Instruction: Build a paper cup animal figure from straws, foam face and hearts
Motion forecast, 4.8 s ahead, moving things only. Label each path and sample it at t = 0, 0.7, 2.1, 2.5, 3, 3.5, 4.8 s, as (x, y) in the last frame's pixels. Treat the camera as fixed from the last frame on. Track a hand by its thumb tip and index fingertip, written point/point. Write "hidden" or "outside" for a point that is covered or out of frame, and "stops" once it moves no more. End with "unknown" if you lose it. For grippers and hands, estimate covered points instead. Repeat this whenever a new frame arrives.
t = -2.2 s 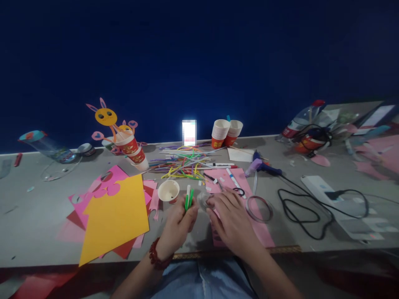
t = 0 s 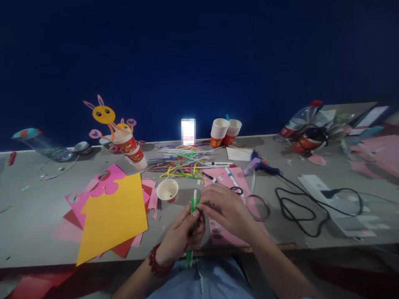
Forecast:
right hand: (199, 205)/(200, 208) (196, 204)/(201, 208) (193, 209)/(194, 201) (193, 211)/(193, 209) (194, 212)/(193, 202) (199, 206)/(199, 207) (201, 203)/(202, 208)

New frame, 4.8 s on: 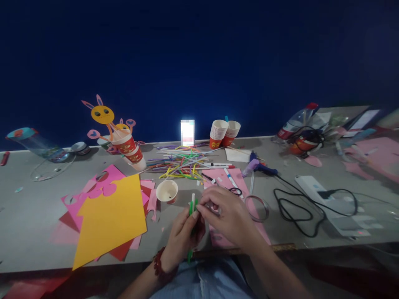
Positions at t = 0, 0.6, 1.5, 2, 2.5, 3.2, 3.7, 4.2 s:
bundle of green and white straws: (191, 228) (192, 229) (192, 232) (195, 234) stops
roll of clear tape: hidden hidden (198, 202) (210, 216) stops
left hand: (199, 212)/(200, 221) (197, 211)/(200, 224) (194, 216)/(201, 228) (202, 223)/(210, 234) (206, 229)/(213, 238) (206, 230)/(217, 239) (206, 231)/(214, 243) (205, 229)/(215, 239)
right hand: (201, 205)/(203, 210) (200, 204)/(201, 210) (204, 204)/(202, 204) (207, 202)/(218, 208) (206, 204)/(217, 218) stops

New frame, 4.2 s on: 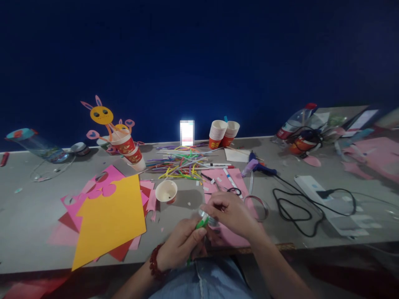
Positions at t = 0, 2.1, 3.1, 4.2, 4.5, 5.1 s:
bundle of green and white straws: (196, 232) (195, 217) hidden (188, 232) (188, 231) (188, 229)
roll of clear tape: (209, 218) (186, 228) (204, 228) (208, 220) (203, 215) (203, 211)
left hand: (203, 229)/(213, 239) (199, 230)/(196, 231) unknown
right hand: (200, 204)/(214, 219) (198, 241)/(192, 240) (222, 239)/(208, 229) (201, 226)/(205, 221) (198, 222)/(202, 219) (199, 215)/(200, 212)

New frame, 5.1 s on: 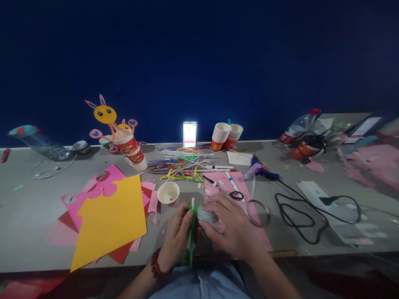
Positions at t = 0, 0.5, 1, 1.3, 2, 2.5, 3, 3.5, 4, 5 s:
bundle of green and white straws: (191, 233) (190, 233) (194, 241) (190, 244) (191, 241) (189, 239) (194, 232) (194, 231) (194, 234) (196, 231)
roll of clear tape: (208, 215) (205, 216) (206, 214) (208, 217) (206, 218) (202, 219) (193, 206) (199, 203) stops
right hand: (203, 220)/(204, 216) (203, 222)/(203, 218) (206, 219)/(206, 217) (205, 219)/(201, 212) (203, 215)/(203, 220) (205, 210)/(207, 218) (213, 211)/(213, 212) (201, 217)/(199, 222) stops

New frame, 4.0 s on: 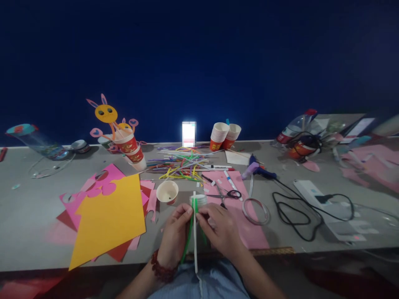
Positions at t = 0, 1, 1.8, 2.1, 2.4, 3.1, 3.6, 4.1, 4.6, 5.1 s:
roll of clear tape: (198, 201) (198, 201) (201, 205) (202, 204) (202, 203) (206, 211) (200, 203) (198, 203) (197, 196) (195, 193)
black-handled scissors: (224, 198) (224, 198) (224, 198) (224, 198) (224, 198) (225, 199) (225, 199) (235, 197) (222, 238) (216, 236)
left hand: (194, 209)/(192, 214) (195, 210)/(192, 207) (196, 209)/(191, 207) (195, 207)/(191, 208) (195, 209)/(191, 208) (195, 208)/(192, 210) (194, 207)/(189, 210) (192, 204)/(192, 203) (190, 203)/(191, 200) (186, 201)/(187, 197)
right hand: (200, 214)/(198, 217) (200, 216)/(198, 217) (207, 216)/(204, 209) (209, 214)/(201, 207) (208, 213)/(200, 206) (228, 206)/(229, 195) (230, 206)/(230, 197) (233, 202)/(237, 190) (215, 261)/(209, 236) (211, 260)/(212, 240)

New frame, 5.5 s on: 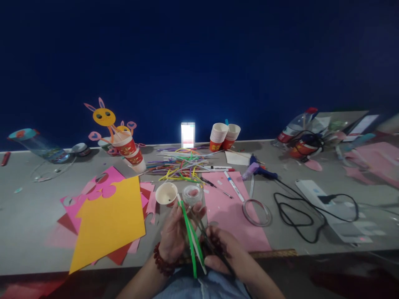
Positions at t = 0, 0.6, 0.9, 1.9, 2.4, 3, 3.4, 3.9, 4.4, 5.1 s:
bundle of green and white straws: (191, 234) (196, 238) (196, 237) (191, 249) (200, 243) (199, 246) (197, 248) (196, 248) (193, 245) (194, 245)
roll of clear tape: (192, 195) (196, 196) (198, 197) (202, 200) (205, 206) (203, 205) (202, 200) (202, 211) stops
black-handled scissors: (211, 237) (205, 234) (206, 233) (223, 228) (219, 234) stops
left hand: (182, 205)/(184, 203) (189, 209)/(192, 203) (189, 210)/(192, 203) (193, 233)/(193, 231) (205, 247)/(206, 243) (203, 243)/(202, 239) (197, 233)/(196, 230) (196, 235)/(195, 230) (190, 219)/(193, 215) (190, 219)/(193, 219)

